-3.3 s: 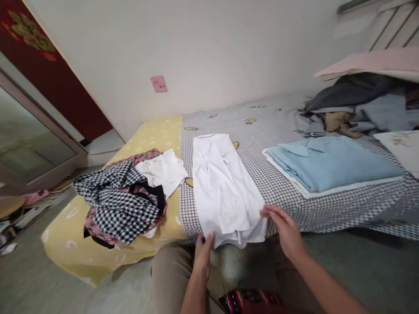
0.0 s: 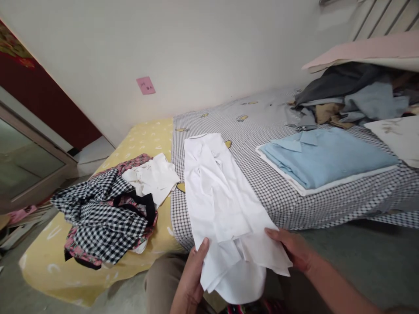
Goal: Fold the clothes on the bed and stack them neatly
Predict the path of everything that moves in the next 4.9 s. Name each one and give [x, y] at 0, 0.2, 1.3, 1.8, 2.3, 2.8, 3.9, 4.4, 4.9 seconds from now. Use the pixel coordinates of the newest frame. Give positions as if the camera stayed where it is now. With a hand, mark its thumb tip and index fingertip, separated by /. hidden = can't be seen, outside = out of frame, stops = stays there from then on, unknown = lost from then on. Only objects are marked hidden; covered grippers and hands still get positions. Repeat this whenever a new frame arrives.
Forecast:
white collared shirt: [221, 208] [219, 197] [210, 171] stops
left hand: [210, 238]/[217, 235] [201, 200]/[209, 200] [185, 208]/[187, 204] [191, 213]/[186, 204] [182, 206]/[176, 199] [216, 189]/[216, 178] [215, 187]/[213, 177] stops
right hand: [263, 229]/[254, 231] [254, 197]/[244, 201] [210, 183]/[207, 175] [194, 182]/[193, 175] [215, 191]/[208, 186] [223, 173]/[216, 167] [230, 151]/[231, 158] [233, 160]/[231, 158] [232, 161]/[229, 160]

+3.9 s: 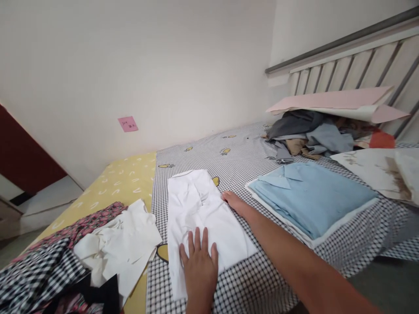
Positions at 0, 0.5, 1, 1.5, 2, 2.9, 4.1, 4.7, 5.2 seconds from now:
left hand: [210, 246]/[206, 229] [210, 245]/[206, 229] [209, 245]/[205, 229] [210, 245]/[205, 229] [210, 245]/[205, 229] [211, 245]/[205, 229] [215, 243]/[206, 228] outside/[175, 290] outside/[171, 284]
right hand: [222, 192]/[224, 200] [226, 203]/[224, 200] [225, 204]/[222, 202] [227, 204]/[225, 199] [224, 203]/[223, 201] [222, 202]/[222, 202] [255, 251]/[246, 234] outside [238, 295]/[236, 294]

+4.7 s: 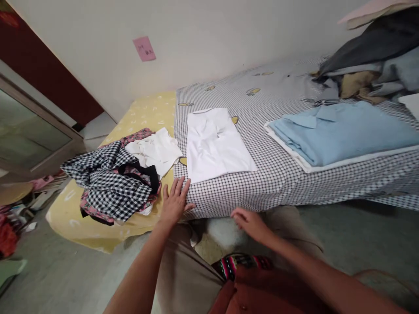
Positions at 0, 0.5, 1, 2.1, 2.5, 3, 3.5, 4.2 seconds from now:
left hand: [192, 200]/[189, 180] [189, 203]/[187, 177] [188, 202]/[185, 177] [190, 201]/[185, 175] [189, 201]/[185, 175] [189, 201]/[185, 176] [192, 199]/[184, 182] [200, 180]/[204, 166]
right hand: [235, 214]/[233, 208] [232, 197]/[230, 198] [238, 203]/[240, 199] [241, 203]/[240, 199] [241, 203]/[241, 199] [241, 203]/[241, 199] [238, 213]/[239, 209] [243, 172]/[228, 163]

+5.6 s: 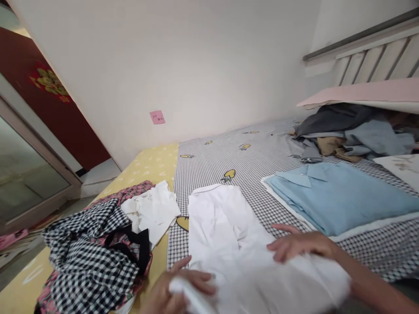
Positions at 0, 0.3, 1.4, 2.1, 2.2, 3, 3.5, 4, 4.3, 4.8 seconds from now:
white collared shirt: [236, 253] [219, 211] stops
left hand: [194, 282]/[204, 285] [189, 186]/[199, 193] [191, 200]/[193, 200] [195, 226]/[181, 214] [194, 229]/[187, 213] [217, 219]/[211, 207] [216, 218]/[211, 207] [218, 219]/[212, 207] [217, 218]/[212, 207] [180, 242]/[180, 228]
right hand: [280, 248]/[274, 256] [231, 181]/[231, 183] [212, 211]/[210, 202] [230, 219]/[225, 208] [231, 219]/[227, 210] [236, 218]/[233, 208] [232, 194]/[228, 179] [225, 193]/[225, 186] [241, 206]/[239, 197] [251, 208]/[246, 201]

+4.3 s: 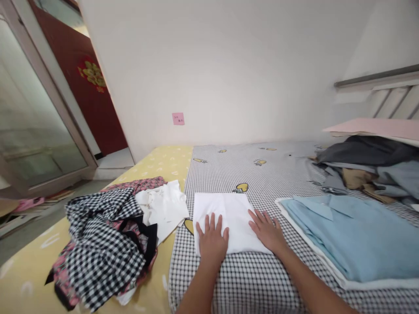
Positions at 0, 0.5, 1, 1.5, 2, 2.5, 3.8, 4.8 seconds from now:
white collared shirt: [227, 222] [227, 222] [227, 222] [222, 209] [224, 177] [246, 227] [249, 228] [252, 242]
left hand: [226, 228]/[222, 215] [186, 243]/[187, 229] [184, 240]/[182, 227] [183, 241]/[181, 227] [181, 240]/[180, 227] [181, 238]/[179, 226] [220, 243]/[216, 250] [245, 244]/[241, 227]
right hand: [251, 221]/[250, 211] [262, 226]/[258, 217] [241, 245]/[218, 225] [227, 224]/[218, 221] [231, 180]/[230, 169] [263, 241]/[255, 234] [283, 243]/[285, 248] [255, 234]/[253, 219]

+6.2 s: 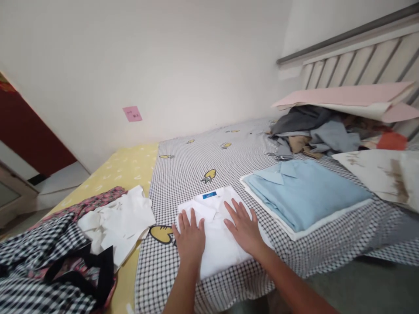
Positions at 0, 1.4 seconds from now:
left hand: [200, 220]/[192, 209] outside/[172, 307]
right hand: [227, 220]/[224, 204] [298, 269]/[298, 261]

